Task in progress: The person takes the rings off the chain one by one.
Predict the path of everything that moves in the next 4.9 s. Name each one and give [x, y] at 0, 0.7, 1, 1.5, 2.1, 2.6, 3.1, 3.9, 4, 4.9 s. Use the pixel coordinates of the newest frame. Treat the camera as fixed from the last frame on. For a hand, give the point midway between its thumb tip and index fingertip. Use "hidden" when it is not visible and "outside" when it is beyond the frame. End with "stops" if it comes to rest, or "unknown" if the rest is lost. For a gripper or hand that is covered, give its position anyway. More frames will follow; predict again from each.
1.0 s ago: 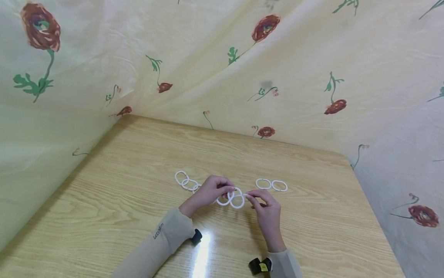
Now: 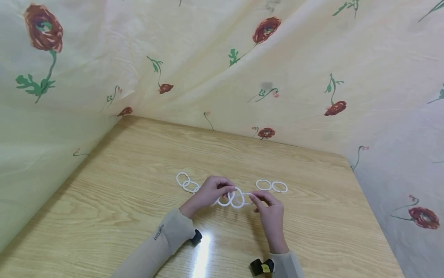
white plastic ring chain: [210, 193] [214, 198] [214, 198] [210, 199] [209, 199] [208, 198] [208, 197] [210, 196] [210, 196] [214, 201]
white plastic ring: [244, 198] [248, 191] [250, 186] [248, 182] stops
white plastic ring: [237, 198] [236, 199] [234, 199] [227, 197] [224, 193] [221, 190] [220, 187] [223, 185] [223, 185] [229, 183]
white plastic ring: [225, 198] [225, 200] [221, 200] [216, 199] [214, 197] [211, 195] [211, 193] [214, 192] [214, 192] [220, 195]
left hand: [242, 189] [241, 191] [238, 191] [232, 189] [227, 186] [224, 184] [222, 181] [224, 180] [224, 181] [226, 187]
right hand: [257, 194] [261, 186] [262, 180] [260, 177] [261, 180] [263, 178] [250, 186] [234, 191] [234, 190] [241, 186]

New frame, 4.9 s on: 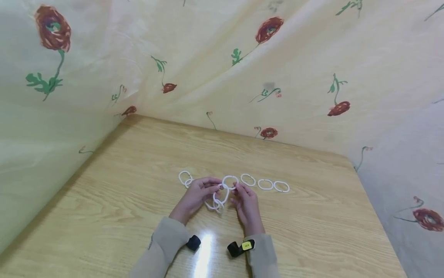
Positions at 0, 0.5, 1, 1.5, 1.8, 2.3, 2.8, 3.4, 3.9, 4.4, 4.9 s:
white plastic ring: [221, 194] [223, 193] [219, 188] [220, 185] [220, 180] [221, 185] [220, 187] stops

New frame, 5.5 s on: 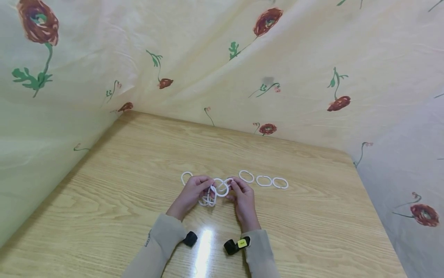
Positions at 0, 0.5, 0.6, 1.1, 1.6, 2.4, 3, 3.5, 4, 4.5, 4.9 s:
white plastic ring: [225, 185] [226, 185] [227, 185] [227, 186] [225, 186] [228, 185] [257, 180] [278, 181] [288, 184] [283, 190] [282, 193]
right hand: [237, 181] [237, 180] [237, 180] [236, 180] [235, 181] [240, 180] [271, 178] [292, 180] [300, 184] [296, 190] [296, 192]

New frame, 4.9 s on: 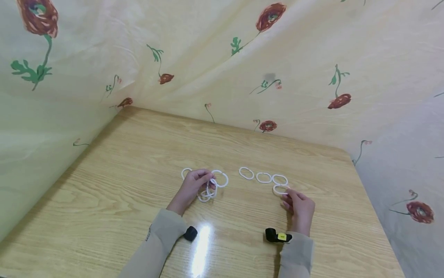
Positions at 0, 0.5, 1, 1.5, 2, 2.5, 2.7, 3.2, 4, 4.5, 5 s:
white plastic ring: [219, 178] [219, 178] [218, 177] [222, 174] [220, 173] [221, 179] [222, 183] [220, 185] [228, 183] stops
left hand: [221, 177] [221, 177] [220, 176] [224, 173] [222, 173] [223, 177] [225, 180] [227, 192] [221, 186] [218, 185] [217, 184]
right hand: [296, 189] [296, 192] [297, 193] [271, 183] [244, 183] [236, 185] [235, 187] [235, 187] [240, 184] stops

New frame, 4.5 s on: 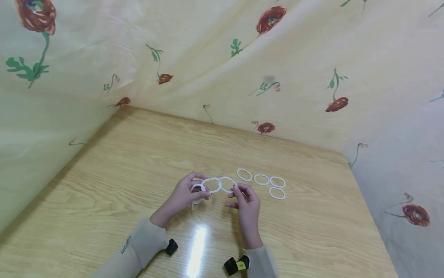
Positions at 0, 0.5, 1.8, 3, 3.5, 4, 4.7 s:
white plastic ring: [228, 185] [227, 185] [229, 192] [223, 196] stops
left hand: [216, 187] [215, 186] [219, 188] [222, 193] stops

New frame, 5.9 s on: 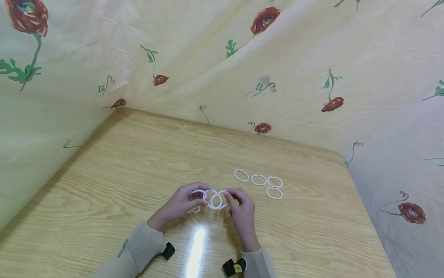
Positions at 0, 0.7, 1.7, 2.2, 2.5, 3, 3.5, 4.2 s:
white plastic ring: [220, 198] [220, 200] [220, 201] [222, 199] [222, 199] [222, 199] [224, 197] [240, 192]
right hand: [231, 192] [231, 192] [231, 194] [233, 193] [234, 193] [234, 193] [237, 192] [253, 189]

